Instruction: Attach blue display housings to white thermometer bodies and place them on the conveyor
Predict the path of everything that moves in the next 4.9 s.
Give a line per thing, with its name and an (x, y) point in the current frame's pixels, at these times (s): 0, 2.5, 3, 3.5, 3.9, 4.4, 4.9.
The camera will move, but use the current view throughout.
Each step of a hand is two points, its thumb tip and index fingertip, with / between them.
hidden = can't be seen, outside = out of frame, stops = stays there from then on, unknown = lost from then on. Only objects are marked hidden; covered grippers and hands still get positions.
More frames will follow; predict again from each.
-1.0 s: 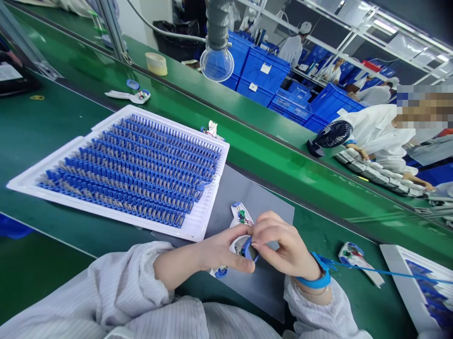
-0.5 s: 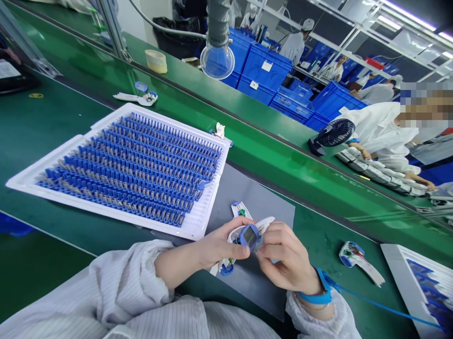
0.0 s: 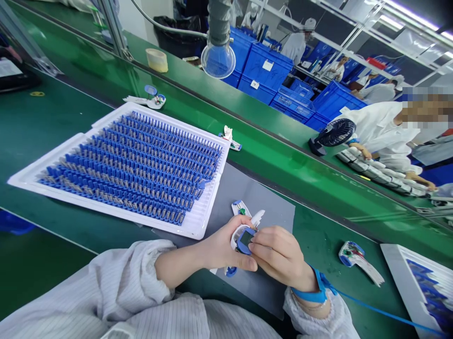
white thermometer body with blue display: (243, 242) hidden hidden (360, 238) stops
white thermometer body with blue display: (229, 138) hidden hidden (248, 251) (258, 254) (256, 244) (264, 241)

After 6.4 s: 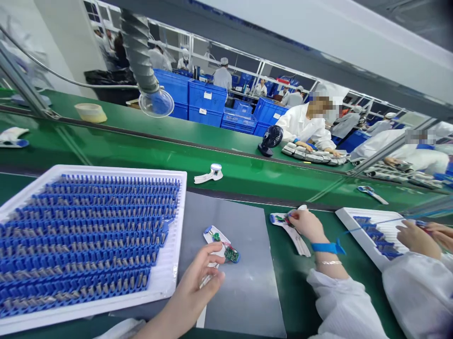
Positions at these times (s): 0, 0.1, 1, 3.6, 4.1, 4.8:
white thermometer body with blue display: (210, 174) (210, 174) (233, 187) hidden (193, 244) (157, 304)
white thermometer body with blue display: (219, 245) (219, 245) (216, 254) (299, 228) stops
left hand: (222, 268)/(223, 249) (224, 271)/(225, 252) (207, 248)/(213, 238) unknown

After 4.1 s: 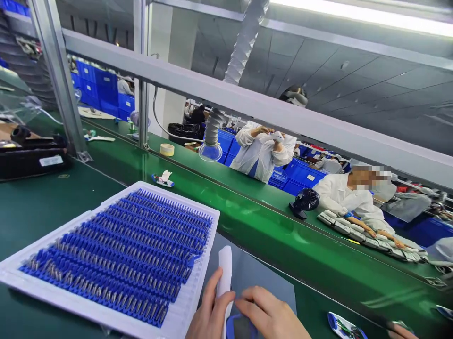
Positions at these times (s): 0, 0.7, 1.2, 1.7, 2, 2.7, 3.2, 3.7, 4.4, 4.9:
white thermometer body with blue display: (227, 292) (200, 336) (208, 336) (209, 338) (211, 338) (222, 331) (233, 327) (233, 327) (322, 324) (329, 330)
white thermometer body with blue display: (163, 180) (163, 180) (163, 180) (163, 180) (163, 180) (163, 180) (163, 180) (163, 180) (163, 180) (230, 209)
right hand: outside/(232, 307) outside/(224, 323) outside/(230, 322) (242, 336)/(237, 326) (239, 318)/(232, 313) outside/(246, 338) outside outside (320, 313)/(322, 316) (226, 219)/(229, 211)

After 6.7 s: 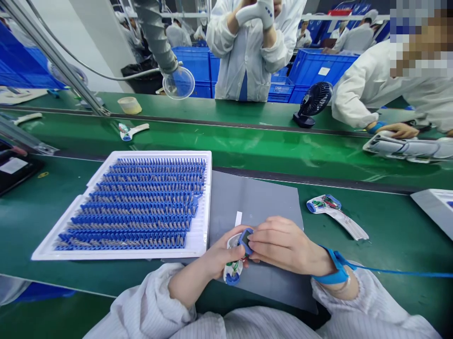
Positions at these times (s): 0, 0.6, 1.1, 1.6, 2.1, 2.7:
white thermometer body with blue display: (236, 254) (236, 257) (238, 255) (242, 243) (241, 242) (254, 226)
left hand: (245, 249)/(255, 234) (248, 244)/(256, 234) (239, 242)/(255, 232) (257, 268)/(252, 231) (258, 262)/(253, 236) (257, 248)/(242, 217)
right hand: (257, 256)/(251, 248) (249, 238)/(256, 240) (257, 251)/(247, 246) (256, 257)/(246, 253) (251, 256)/(241, 254) (264, 217)/(260, 215)

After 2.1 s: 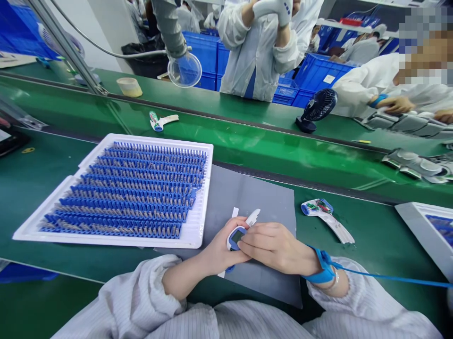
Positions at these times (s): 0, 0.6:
white thermometer body with blue display: (239, 236) (251, 222)
left hand: (253, 257)/(251, 231) (253, 243)/(240, 213)
right hand: (249, 250)/(238, 248) (262, 214)/(257, 212)

